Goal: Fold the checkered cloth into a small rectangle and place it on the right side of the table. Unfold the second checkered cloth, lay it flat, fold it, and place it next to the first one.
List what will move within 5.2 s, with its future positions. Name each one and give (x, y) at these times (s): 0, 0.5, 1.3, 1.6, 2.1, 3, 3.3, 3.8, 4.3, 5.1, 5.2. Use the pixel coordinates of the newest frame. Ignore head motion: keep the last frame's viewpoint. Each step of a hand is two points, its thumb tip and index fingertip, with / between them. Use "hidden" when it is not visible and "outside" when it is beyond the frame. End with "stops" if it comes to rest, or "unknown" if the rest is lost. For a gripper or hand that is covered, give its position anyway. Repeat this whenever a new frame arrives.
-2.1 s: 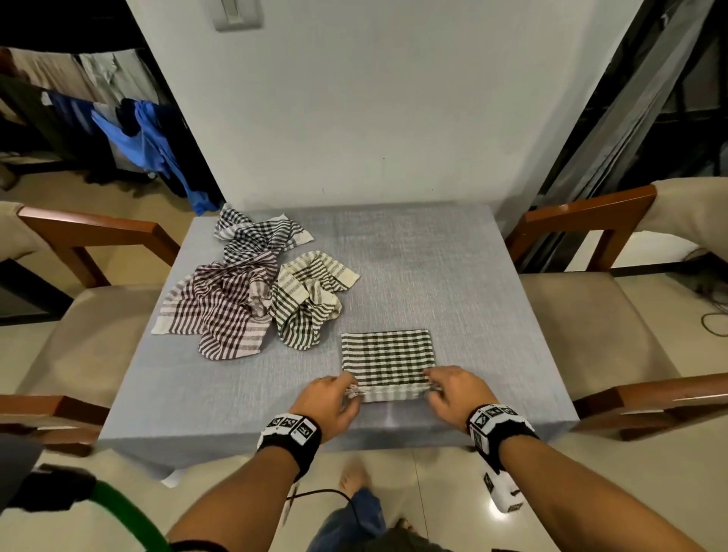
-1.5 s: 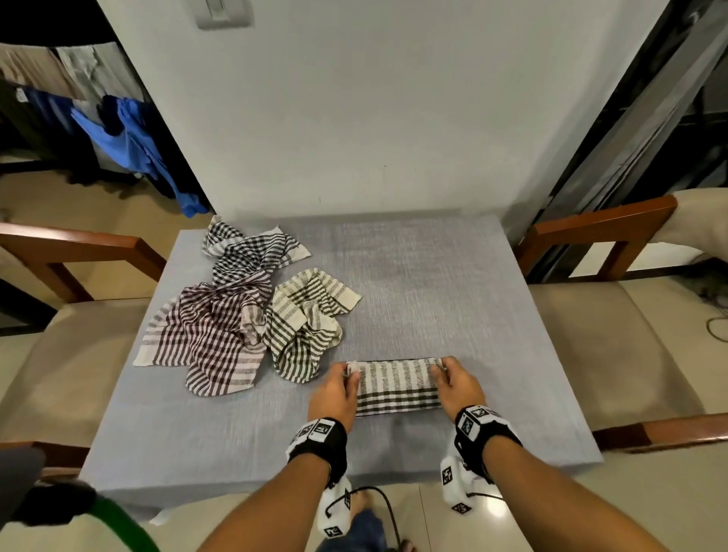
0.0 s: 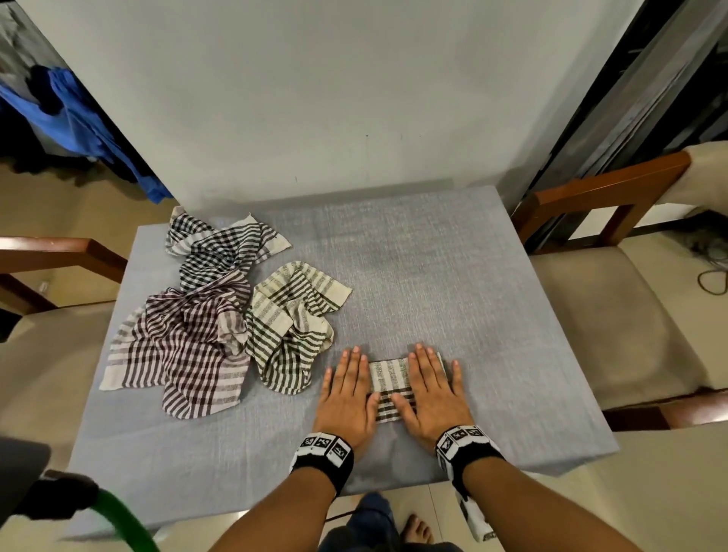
black and white checkered cloth: (394, 389) (394, 389) (394, 389) (398, 392) (415, 317) (391, 212) stops
dark green and cream checkered cloth: (291, 324) (291, 324) (291, 324) (291, 324) (291, 324) (291, 324) (291, 324) (291, 324) (311, 321) (375, 243) (388, 246)
left hand: (374, 393)/(361, 358) (384, 408)/(364, 372) (370, 394)/(359, 355) (370, 386)/(363, 340) (394, 338)/(384, 338) (364, 194)/(345, 184) (389, 229)/(374, 208) (280, 281)/(259, 272) (279, 257)/(272, 256) (302, 236)/(274, 250) (289, 241)/(273, 252)
right hand: (398, 395)/(414, 357) (406, 400)/(423, 364) (423, 372)/(438, 349) (430, 382)/(436, 370) (414, 291)/(418, 281) (418, 202)/(428, 191) (404, 216)/(409, 201) (337, 276)/(335, 274) (280, 292)/(289, 288) (425, 113)/(464, 127) (465, 121)/(489, 133)

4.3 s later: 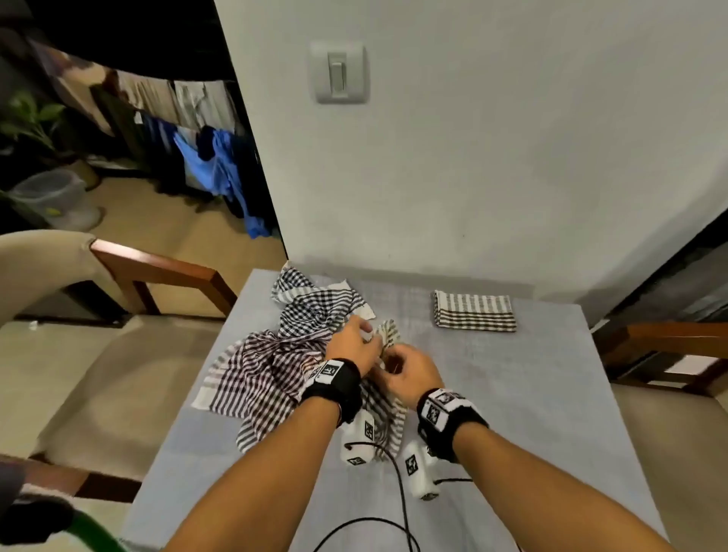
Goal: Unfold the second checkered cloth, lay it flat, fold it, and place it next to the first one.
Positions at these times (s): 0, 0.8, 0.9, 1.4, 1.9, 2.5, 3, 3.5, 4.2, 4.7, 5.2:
dark green and cream checkered cloth: (383, 398) (469, 349) (479, 353) (495, 307) (482, 368) (454, 453) stops
left hand: (377, 336)/(370, 333) (416, 334)/(390, 339) (403, 335)/(387, 339) (403, 242)/(400, 233) (394, 400)/(393, 391) outside/(374, 547) (403, 476)/(404, 458) (443, 396)/(440, 368) (449, 380)/(439, 355) (416, 368)/(401, 343) (441, 424)/(432, 393)
right hand: (374, 370)/(381, 367) (554, 269)/(587, 286) (587, 279)/(608, 294) (692, 241)/(682, 235) (644, 436)/(641, 434) outside (561, 505)/(552, 474) (525, 382)/(520, 357) (478, 367)/(481, 344) (501, 373)/(511, 350) (443, 412)/(449, 385)

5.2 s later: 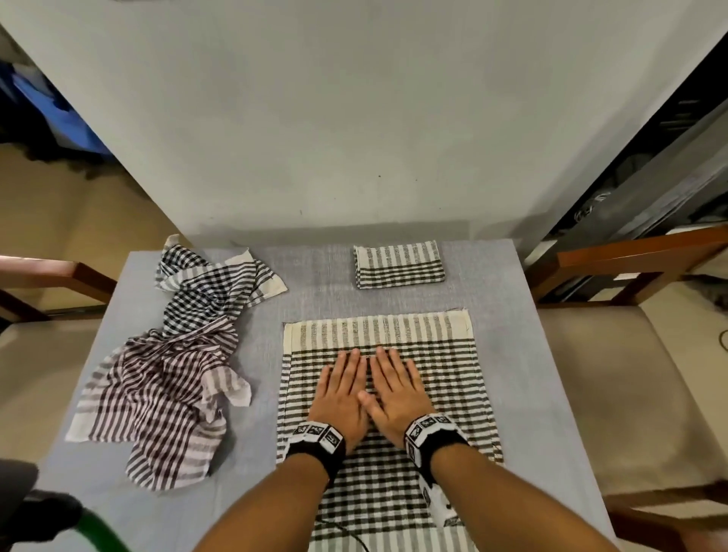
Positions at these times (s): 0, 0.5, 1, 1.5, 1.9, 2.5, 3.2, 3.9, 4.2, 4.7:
dark green and cream checkered cloth: (384, 419) (384, 419) (384, 419) (384, 419) (384, 419) (384, 419) (384, 419) (384, 406) (389, 398) (390, 434)
left hand: (367, 399)/(357, 366) (344, 408)/(331, 374) (313, 441)/(290, 406) (345, 491)/(331, 445) (365, 537)/(354, 482) (309, 549)/(285, 492) (301, 350)/(304, 322) (295, 314)/(297, 309) (295, 293)/(293, 295) (274, 392)/(274, 390)
right hand: (363, 392)/(372, 356) (406, 400)/(423, 360) (445, 427)/(469, 392) (413, 480)/(428, 435) (382, 537)/(397, 475) (461, 537)/(494, 491) (452, 351)/(445, 323) (459, 306)/(461, 297) (480, 294)/(470, 289) (501, 376)/(506, 378)

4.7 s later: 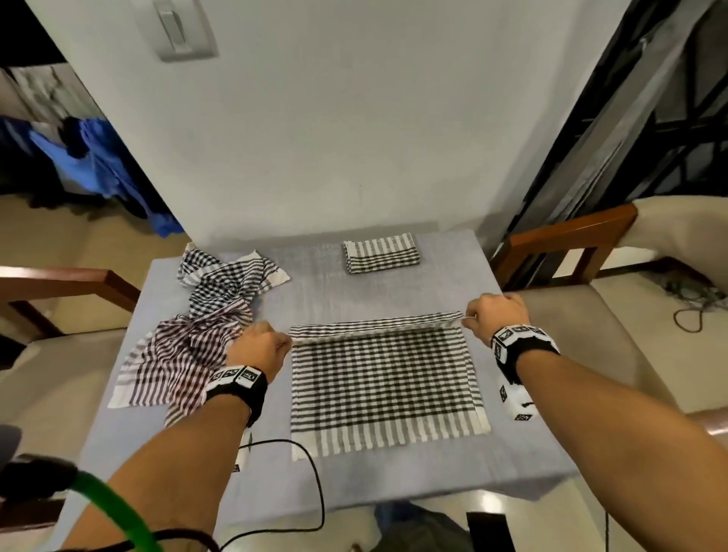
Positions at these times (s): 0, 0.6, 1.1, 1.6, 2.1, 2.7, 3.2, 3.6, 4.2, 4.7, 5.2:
dark green and cream checkered cloth: (384, 381) (388, 402) stops
left hand: (288, 345)/(287, 345) (295, 437)/(301, 420) (301, 465)/(295, 436) (301, 479)/(295, 450) (327, 448)/(329, 437) (308, 473)/(316, 456) (301, 475)/(309, 461) (305, 471)/(309, 458) (310, 465)/(306, 458) (304, 444)/(303, 440) (296, 479)/(308, 455)
right hand: (465, 315)/(470, 318) (497, 408)/(494, 402) (498, 439)/(487, 425) (494, 444)/(487, 426) (397, 441)/(399, 441) (403, 455)/(400, 440) (411, 453)/(403, 440) (411, 449)/(401, 436) (409, 450)/(399, 432) (406, 446)/(400, 432) (411, 455)/(401, 436)

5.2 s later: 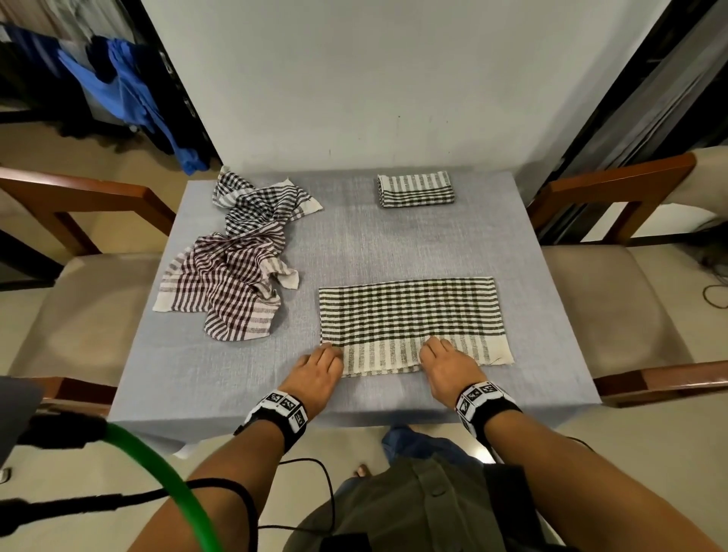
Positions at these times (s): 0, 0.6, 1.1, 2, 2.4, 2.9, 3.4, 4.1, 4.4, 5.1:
left hand: (325, 385)/(336, 366) (331, 385)/(337, 367) (380, 369)/(381, 357) (380, 398)/(377, 354) (373, 353)/(364, 327) (382, 309)/(365, 285) (394, 308)/(378, 284) (385, 346)/(371, 321) (385, 363)/(367, 333) (380, 312)/(363, 285)
right hand: (434, 373)/(425, 357) (434, 378)/(428, 362) (465, 383)/(457, 373) (455, 379)/(461, 346) (448, 340)/(458, 310) (432, 296)/(442, 272) (414, 303)/(425, 275) (416, 337)/(428, 308) (436, 351)/(448, 325) (420, 298)/(431, 274)

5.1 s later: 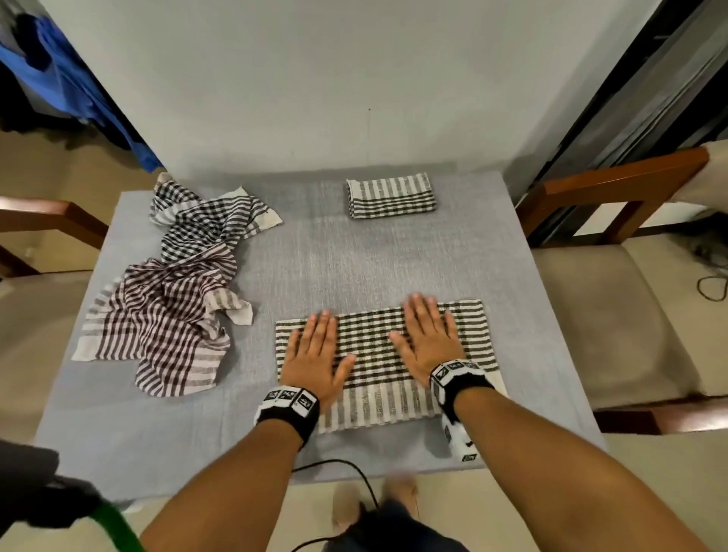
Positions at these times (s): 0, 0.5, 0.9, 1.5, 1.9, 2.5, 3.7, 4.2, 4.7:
dark green and cream checkered cloth: (384, 364) (384, 364) (384, 364) (389, 365) (374, 370) (348, 363) (328, 366) (327, 368) (320, 368)
left hand: (349, 354)/(329, 318) (377, 378)/(350, 342) (440, 441)/(421, 390) (429, 440)/(409, 391) (368, 336)/(360, 337) (321, 344)/(317, 355) (279, 330)/(275, 332) (276, 332)/(272, 323) (315, 369)/(314, 335)
right hand: (396, 334)/(409, 301) (470, 342)/(492, 319) (476, 360)/(495, 363) (479, 368)/(489, 357) (421, 344)/(423, 332) (330, 406)/(339, 382) (282, 441)/(281, 425) (278, 442)/(284, 426) (324, 380)/(339, 344)

